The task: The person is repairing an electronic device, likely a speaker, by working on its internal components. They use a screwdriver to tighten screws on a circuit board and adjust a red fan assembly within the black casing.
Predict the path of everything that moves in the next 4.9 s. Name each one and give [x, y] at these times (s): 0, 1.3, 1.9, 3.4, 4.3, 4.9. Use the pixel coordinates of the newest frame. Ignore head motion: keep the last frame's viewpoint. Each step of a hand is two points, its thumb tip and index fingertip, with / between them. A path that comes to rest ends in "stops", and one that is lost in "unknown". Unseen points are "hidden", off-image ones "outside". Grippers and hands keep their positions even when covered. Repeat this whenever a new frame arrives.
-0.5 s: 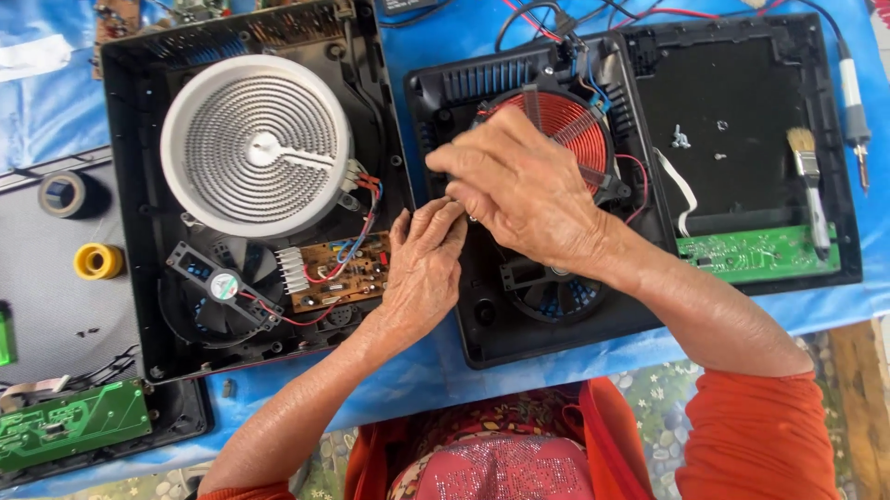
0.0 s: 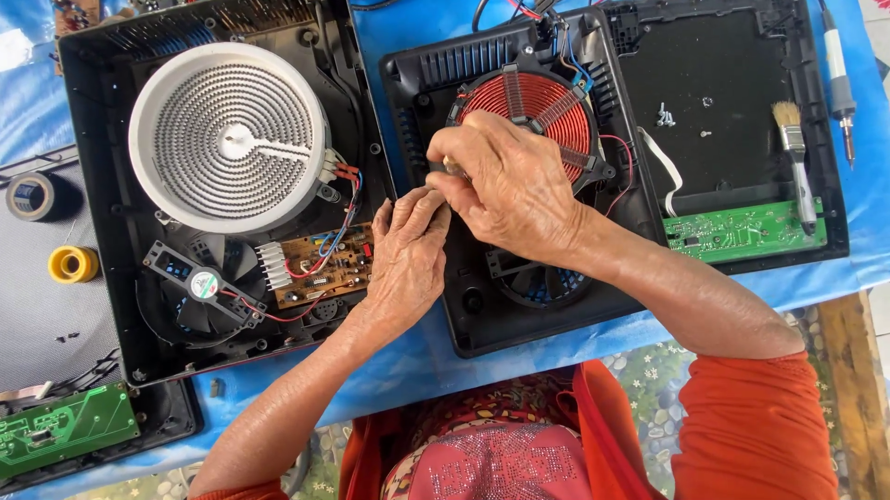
clear-handled screwdriver with brass cap: [453, 167] hidden [465, 175] [448, 210] [451, 187] [476, 184]
left hand: [433, 246]/[452, 204] [440, 244]/[449, 204] [441, 243]/[450, 205] [446, 242]/[452, 203] stops
right hand: [437, 168]/[441, 153] [435, 194]/[419, 182] [447, 184]/[447, 163] [437, 207]/[423, 198] [441, 191]/[434, 168] [460, 184]/[460, 167]

